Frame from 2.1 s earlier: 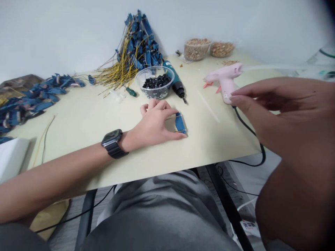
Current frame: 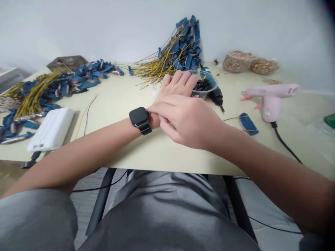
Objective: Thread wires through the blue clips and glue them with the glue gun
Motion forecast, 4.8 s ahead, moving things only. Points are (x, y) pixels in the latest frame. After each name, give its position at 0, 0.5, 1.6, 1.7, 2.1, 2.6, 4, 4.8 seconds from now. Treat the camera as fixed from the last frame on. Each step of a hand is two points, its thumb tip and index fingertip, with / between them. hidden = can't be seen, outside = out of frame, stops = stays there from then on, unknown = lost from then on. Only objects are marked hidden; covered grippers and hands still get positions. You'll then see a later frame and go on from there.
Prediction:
left hand: (190, 93)/(194, 88) (170, 98)/(169, 105) unknown
right hand: (162, 115)/(150, 116) (176, 98)/(162, 94) (176, 104)/(166, 93) (176, 105)/(165, 93) (175, 105)/(165, 95) (174, 107)/(164, 97) (180, 103)/(171, 94) (179, 103)/(170, 91)

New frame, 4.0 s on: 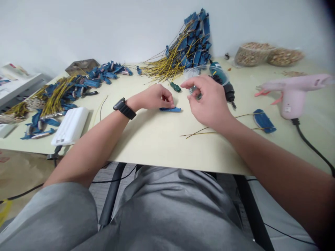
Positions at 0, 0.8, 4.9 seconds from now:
left hand: (173, 107)/(170, 109) (169, 89)/(183, 74) (169, 60)/(160, 57)
right hand: (189, 100)/(179, 91) (187, 101)/(178, 88) (151, 49)/(157, 47)

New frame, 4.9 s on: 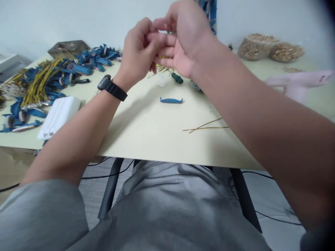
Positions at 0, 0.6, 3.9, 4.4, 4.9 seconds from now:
left hand: (173, 45)/(162, 41) (174, 82)/(167, 74) unknown
right hand: (155, 28)/(161, 26) (167, 66)/(171, 61) (165, 88)/(134, 69) (157, 85)/(151, 44) (152, 84)/(147, 56)

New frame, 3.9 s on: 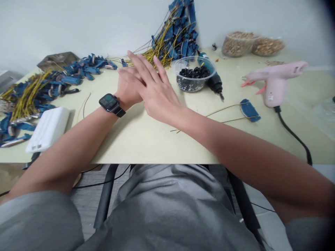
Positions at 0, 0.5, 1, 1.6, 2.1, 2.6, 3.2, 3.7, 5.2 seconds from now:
pair of thin yellow and black wires: (83, 107) (83, 107) (83, 107) (83, 107) (83, 107) (80, 116) (106, 107) (118, 107) (121, 108)
right hand: (151, 91)/(119, 76) (144, 89)/(133, 51) (138, 88)/(131, 63) (135, 80)/(135, 87) (160, 88)/(154, 93) (168, 97)/(163, 102) (167, 104)/(165, 108) (168, 98)/(161, 100) (160, 99)/(162, 106)

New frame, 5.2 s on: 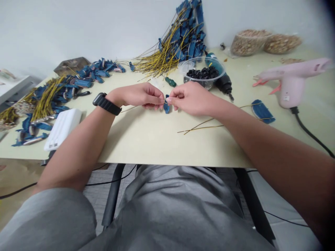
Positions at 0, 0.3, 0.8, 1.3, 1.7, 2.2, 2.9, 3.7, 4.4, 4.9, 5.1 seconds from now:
pair of thin yellow and black wires: (130, 109) (142, 120) (136, 124) (135, 121) (137, 121) (137, 121) (138, 121) (138, 121) (138, 120) stops
left hand: (164, 108)/(160, 111) (168, 102)/(160, 109) (165, 111)/(160, 111) (162, 111)/(159, 110) (164, 114)/(160, 112) (165, 112)/(162, 112) stops
right hand: (167, 100)/(169, 107) (167, 101)/(168, 106) (167, 104)/(169, 108) (167, 106)/(170, 108) (170, 110)/(170, 111) (171, 110)/(173, 111) (170, 110)/(174, 112) (164, 110)/(175, 112) (167, 112)/(176, 113) (174, 107)/(174, 111) (175, 106)/(173, 111)

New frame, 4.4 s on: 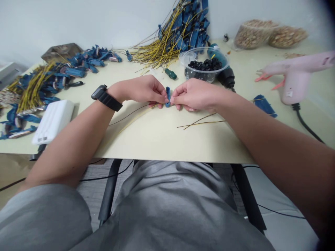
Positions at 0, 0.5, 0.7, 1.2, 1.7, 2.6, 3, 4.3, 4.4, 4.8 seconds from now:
right hand: (166, 106)/(176, 107) (174, 101)/(174, 105) (175, 100)/(172, 105) (171, 102)/(175, 107) (171, 102)/(175, 106) (174, 102)/(177, 107) (173, 102)/(175, 109) (172, 99)/(170, 105) (172, 99)/(169, 104) (172, 100)/(170, 102)

